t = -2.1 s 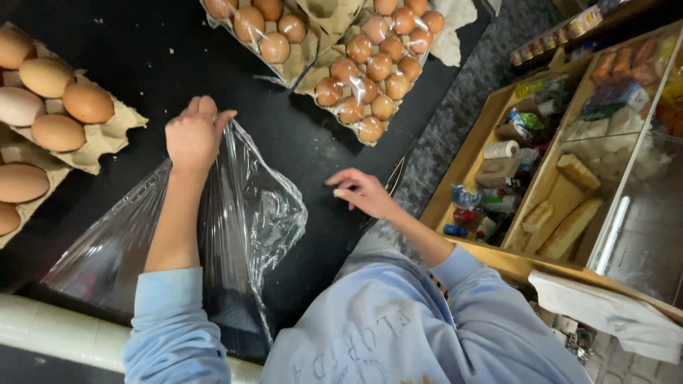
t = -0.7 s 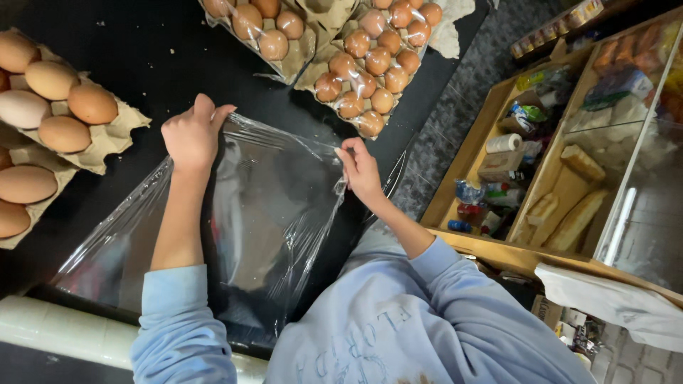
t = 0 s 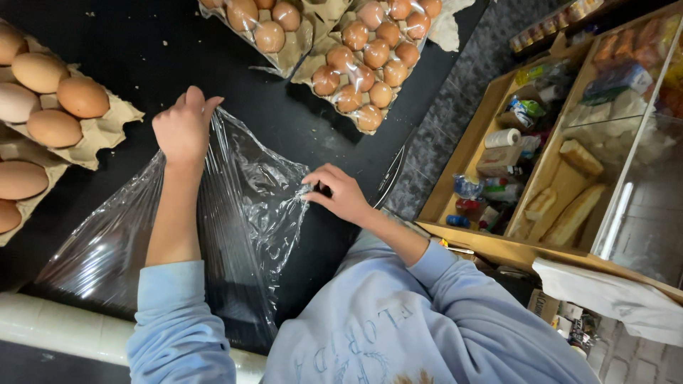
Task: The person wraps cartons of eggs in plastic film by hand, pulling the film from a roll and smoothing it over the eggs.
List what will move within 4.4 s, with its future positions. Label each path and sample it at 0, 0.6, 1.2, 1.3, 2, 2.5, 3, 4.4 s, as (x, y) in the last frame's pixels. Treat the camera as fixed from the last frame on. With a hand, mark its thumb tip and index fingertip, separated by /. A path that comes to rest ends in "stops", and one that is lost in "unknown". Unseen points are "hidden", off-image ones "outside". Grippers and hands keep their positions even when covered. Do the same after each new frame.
sheet of clear plastic film: (219, 233) (219, 234) (212, 229) (211, 228) (221, 218) (219, 208) (222, 209) (202, 232)
left hand: (227, 105)/(198, 112) (227, 105)/(200, 113) (210, 92)/(181, 103) (210, 89)/(185, 98) (209, 85)/(186, 85) (203, 66)/(191, 76) (210, 75)/(203, 80) (292, 163)/(257, 124)
right hand: (304, 202)/(304, 186) (317, 196)/(321, 195) (302, 185)/(307, 171) (294, 201)/(292, 181) (338, 165)/(336, 162) (344, 163)/(331, 157) (335, 169)/(328, 160) outside/(30, 71)

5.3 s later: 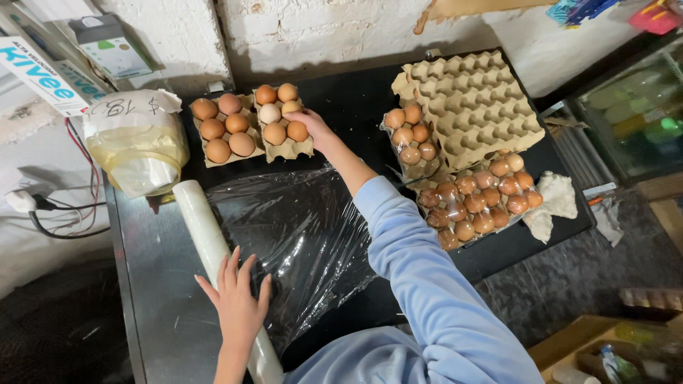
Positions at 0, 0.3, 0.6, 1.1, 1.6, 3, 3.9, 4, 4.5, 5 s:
roll of plastic film: (226, 284) (228, 280) (232, 276) (233, 278) (230, 280) (222, 280) (469, 208) (472, 205) (464, 200) (459, 195)
six-egg carton with one pale egg: (283, 122) (303, 126) (339, 187) (352, 214) (357, 208) (362, 210) (359, 214) (361, 213) (371, 214) (371, 214)
sheet of clear plastic film: (299, 243) (299, 243) (299, 243) (299, 243) (299, 243) (288, 249) (389, 198) (389, 197) (382, 198) (385, 213)
left hand: (269, 283)/(256, 264) (267, 277)/(245, 255) (261, 277)/(224, 257) (260, 278)/(221, 256) (252, 280)/(206, 261) (228, 290)/(202, 261) (490, 201)/(447, 158) (491, 194)/(448, 154) (485, 194)/(443, 160) (437, 201)/(436, 187)
right hand: (280, 116)/(283, 111) (306, 124)/(302, 113) (353, 196)/(346, 176) (362, 223)/(361, 203) (367, 216)/(366, 200) (372, 201)/(371, 203) (386, 205)/(387, 194) (395, 206)/(397, 194) (434, 207)/(440, 185) (449, 220)/(460, 187)

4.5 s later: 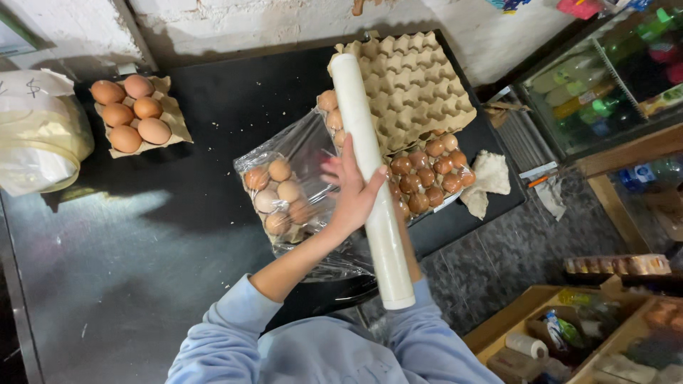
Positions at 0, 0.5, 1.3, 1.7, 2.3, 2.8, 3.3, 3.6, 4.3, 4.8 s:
roll of plastic film: (371, 179) (377, 175) (347, 187) (339, 203) (324, 182) stops
six-egg carton with one pale egg: (277, 198) (277, 198) (283, 199) (270, 206) (266, 201) (262, 201) (268, 199) (273, 198) stops
sheet of clear plastic film: (302, 183) (314, 199) (302, 208) (288, 214) (276, 209) (272, 210) (275, 210) (278, 209) (281, 213) (280, 215)
left hand: (390, 172)/(352, 139) (349, 182)/(351, 168) (320, 227)/(308, 190) (305, 238)/(298, 200) (286, 243)/(248, 202) (255, 229)/(229, 212) (266, 207)/(259, 197) (274, 206)/(260, 196) (259, 198)/(256, 188) (244, 198)/(271, 195)
right hand: (356, 190)/(365, 168) (367, 201)/(381, 168) (339, 214)/(345, 175) (327, 219)/(338, 183) (282, 196)/(266, 161) (290, 192)/(267, 160) (301, 190)/(274, 160) (311, 187)/(280, 157) (318, 186)/(282, 160) (319, 187)/(294, 155)

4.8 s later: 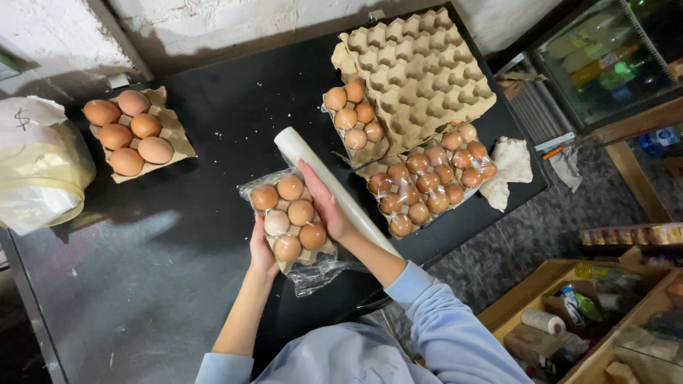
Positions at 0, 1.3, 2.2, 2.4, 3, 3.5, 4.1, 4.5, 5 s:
roll of plastic film: (338, 201) (338, 201) (338, 201) (338, 201) (266, 234) (219, 268) (229, 268) (225, 277) (233, 273)
six-egg carton with one pale egg: (289, 220) (293, 209) (300, 205) (305, 200) (319, 197) (296, 198) (282, 213) stops
sheet of clear plastic film: (295, 226) (291, 223) (299, 220) (305, 213) (308, 220) (276, 231) (275, 240) (271, 247) (278, 233)
left hand: (256, 213)/(283, 205) (247, 208)/(279, 193) (251, 208)/(271, 187) (256, 217)/(263, 202) (269, 234)/(271, 229) (215, 255)/(239, 261) (228, 264)/(230, 269) (220, 268)/(189, 238) (237, 187)/(245, 192)
right hand: (335, 203)/(305, 167) (307, 194)/(288, 171) (322, 180)/(290, 182) (328, 177)/(292, 182) (355, 167)/(314, 189) (315, 178)/(293, 182) (292, 199)/(288, 179) (277, 229)/(275, 205) (240, 348)/(229, 304)

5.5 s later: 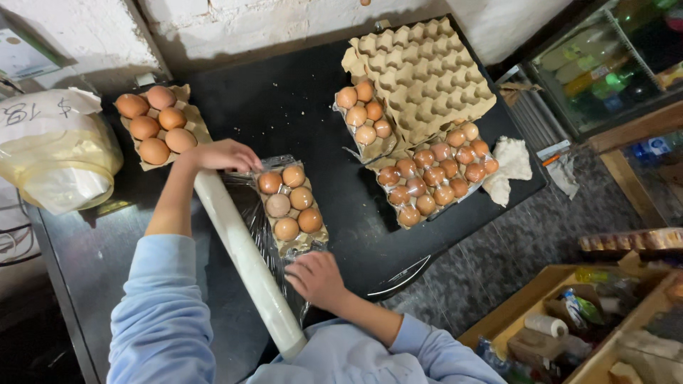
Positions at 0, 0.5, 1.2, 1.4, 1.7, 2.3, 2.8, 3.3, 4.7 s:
roll of plastic film: (248, 260) (248, 260) (248, 260) (247, 263) (233, 267) (237, 267) (237, 271) (237, 278) (222, 283)
six-egg carton with one pale egg: (291, 207) (291, 207) (291, 207) (291, 207) (291, 207) (291, 207) (291, 207) (291, 207) (281, 217)
sheet of clear plastic film: (284, 222) (285, 227) (289, 234) (284, 238) (284, 233) (283, 233) (281, 235) (279, 242) (278, 246)
left hand: (254, 176)/(262, 171) (271, 162)/(269, 164) (236, 160)/(225, 146) (250, 222)/(242, 194) (230, 205)/(229, 188) (212, 182)/(215, 185) (218, 184)/(217, 185) (211, 187)/(213, 190) (206, 218)/(197, 221)
right hand: (286, 283)/(288, 273) (296, 275)/(305, 275) (307, 279)/(313, 274) (289, 242)/(290, 233) (215, 186)/(214, 176) (210, 191)/(218, 190) (226, 184)/(228, 183) (222, 180)/(226, 186) (219, 212)/(230, 203)

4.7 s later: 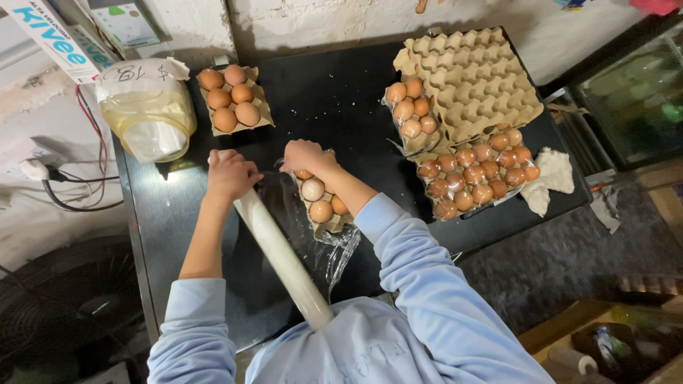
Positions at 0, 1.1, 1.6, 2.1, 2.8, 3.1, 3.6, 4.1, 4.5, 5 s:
roll of plastic film: (270, 240) (255, 245) (231, 255) (237, 248) (209, 263) (193, 273) (199, 265) (244, 249) stops
six-egg carton with one pale egg: (324, 193) (313, 205) (319, 208) (325, 209) (341, 214) (355, 215) (367, 209) (365, 206) (366, 204) (349, 203)
sheet of clear plastic film: (322, 215) (308, 223) (313, 222) (320, 217) (333, 230) (345, 232) (362, 225) (362, 211) (363, 209) (351, 205)
left hand: (264, 180)/(256, 182) (268, 234)/(255, 206) (241, 244)/(223, 223) (294, 266)/(277, 237) (264, 293)/(246, 275) (248, 301)/(233, 284) (236, 303)/(231, 286) (305, 208)/(306, 200) (324, 168)/(320, 168) (293, 180)/(298, 186)
right hand: (276, 176)/(285, 171) (276, 230)/(280, 206) (285, 220)/(295, 202) (280, 248)/(278, 229) (310, 253)/(309, 248) (325, 254)/(321, 247) (343, 257)/(340, 248) (342, 299)/(340, 284) (343, 288)/(353, 286) (383, 259)/(392, 246)

